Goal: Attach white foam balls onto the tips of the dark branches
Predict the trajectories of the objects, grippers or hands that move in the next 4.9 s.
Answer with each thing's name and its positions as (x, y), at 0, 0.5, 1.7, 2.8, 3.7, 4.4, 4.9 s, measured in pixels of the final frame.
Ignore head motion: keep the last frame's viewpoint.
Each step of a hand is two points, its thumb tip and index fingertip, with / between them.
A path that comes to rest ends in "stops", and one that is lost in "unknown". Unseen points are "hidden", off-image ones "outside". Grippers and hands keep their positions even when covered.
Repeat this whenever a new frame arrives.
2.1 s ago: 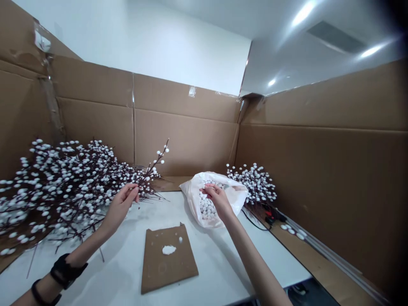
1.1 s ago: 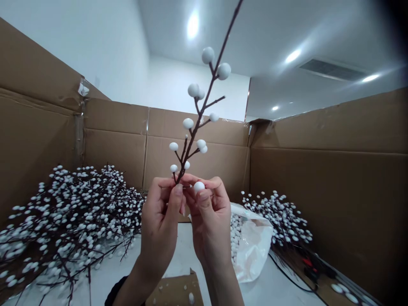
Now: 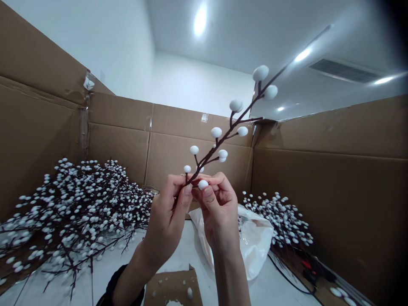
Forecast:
dark branch with white foam balls: (223, 140) (229, 140) (198, 149) (150, 157) (145, 160) (182, 175) (187, 180)
white foam ball: hidden hidden hidden hidden hidden (236, 184) (217, 176)
left hand: (189, 188)/(195, 186) (190, 190)/(196, 188) (189, 180)/(192, 184) (169, 168)/(164, 170) (159, 174)/(157, 171) (189, 183)/(185, 186) (193, 184)/(191, 190)
right hand: (203, 184)/(207, 191) (201, 187)/(206, 191) (196, 180)/(202, 184) (171, 188)/(161, 183) (222, 203)/(223, 205) (235, 182)/(234, 184) (222, 171)/(209, 174)

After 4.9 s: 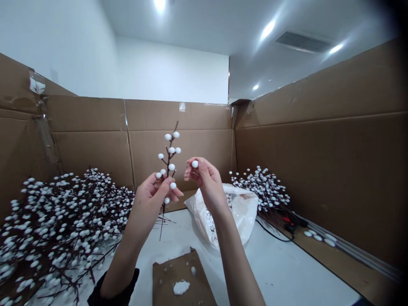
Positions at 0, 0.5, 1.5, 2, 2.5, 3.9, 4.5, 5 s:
white foam ball: (195, 164) (180, 168) (174, 171) (173, 171) (172, 172) (174, 170) (171, 171) (174, 171)
left hand: (174, 176)/(174, 182) (173, 179)/(173, 178) (172, 177)/(173, 176) (171, 177)/(173, 177) (170, 177)/(171, 181) (170, 181)/(171, 189) stops
right hand: (199, 158)/(188, 163) (183, 163)/(179, 168) (176, 168)/(172, 169) (175, 167)/(170, 169) (174, 169)/(169, 170) (175, 170)/(168, 174) (171, 170)/(164, 172) (172, 171)/(164, 172)

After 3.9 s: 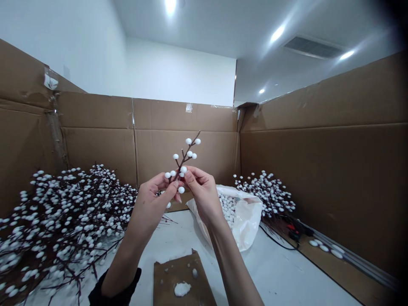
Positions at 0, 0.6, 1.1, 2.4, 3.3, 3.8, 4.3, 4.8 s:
dark branch with white foam balls: (177, 174) (173, 175) (176, 175) (183, 179) (189, 191) (179, 193) (179, 199) (172, 202)
white foam ball: hidden hidden hidden hidden hidden (189, 183) (197, 165) (186, 170)
left hand: (178, 181)/(179, 189) (175, 181)/(175, 185) (177, 181)/(179, 184) (186, 182)/(180, 189) (179, 179)/(185, 185) (178, 177)/(177, 177) (178, 175)/(179, 179) (179, 177)/(178, 181)
right hand: (184, 169)/(177, 173) (181, 170)/(172, 171) (182, 170)/(173, 172) (211, 192)/(212, 193) (187, 178)/(191, 188) (179, 183)/(182, 191) (196, 163)/(194, 162) (188, 167)/(186, 173)

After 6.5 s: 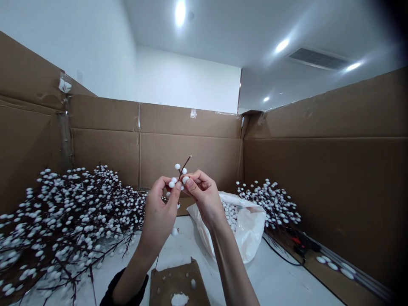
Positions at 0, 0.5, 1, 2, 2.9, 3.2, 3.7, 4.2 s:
dark branch with white foam balls: (175, 196) (181, 191) (179, 205) (173, 231) (169, 231) (167, 231) (164, 233) (163, 235)
white foam ball: hidden hidden hidden hidden (194, 171) (193, 174) (193, 177) (190, 179)
left hand: (182, 181)/(180, 186) (183, 180)/(179, 176) (171, 173)/(170, 171) (193, 185)/(189, 190) (186, 182)/(188, 187) (186, 183)/(186, 188) (187, 186)/(189, 191) (186, 186)/(188, 192)
right hand: (185, 179)/(188, 184) (186, 176)/(188, 180) (178, 181)/(179, 183) unknown

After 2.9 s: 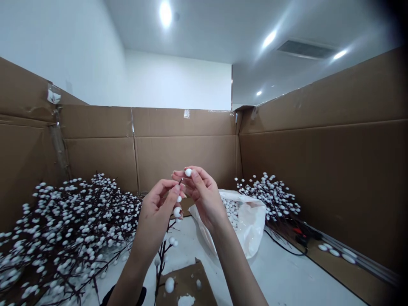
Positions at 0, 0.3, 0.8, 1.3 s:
white foam ball: (188, 173) (186, 176) (186, 180) (184, 181)
right hand: (192, 169)/(187, 170) (189, 173)/(183, 175) (188, 176)/(182, 179) (185, 178)/(179, 181)

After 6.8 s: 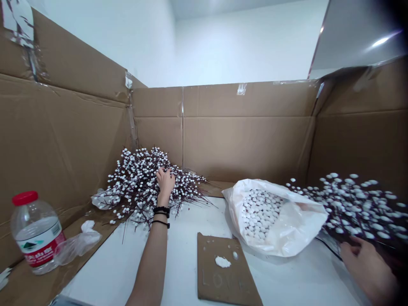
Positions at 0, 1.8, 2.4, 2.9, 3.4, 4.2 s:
dark branch with white foam balls: hidden (144, 148) (232, 214) (230, 234) (229, 246) (236, 249)
left hand: (174, 174)/(170, 170) (132, 143)/(132, 135) (210, 193)/(212, 196) (207, 221)/(208, 225) (210, 235)/(208, 240) (217, 249)/(221, 251)
right hand: (343, 244)/(351, 232) (358, 241)/(360, 232) (248, 231)/(246, 230) (258, 252)/(244, 233) (258, 261)/(244, 255) (256, 241)/(250, 252)

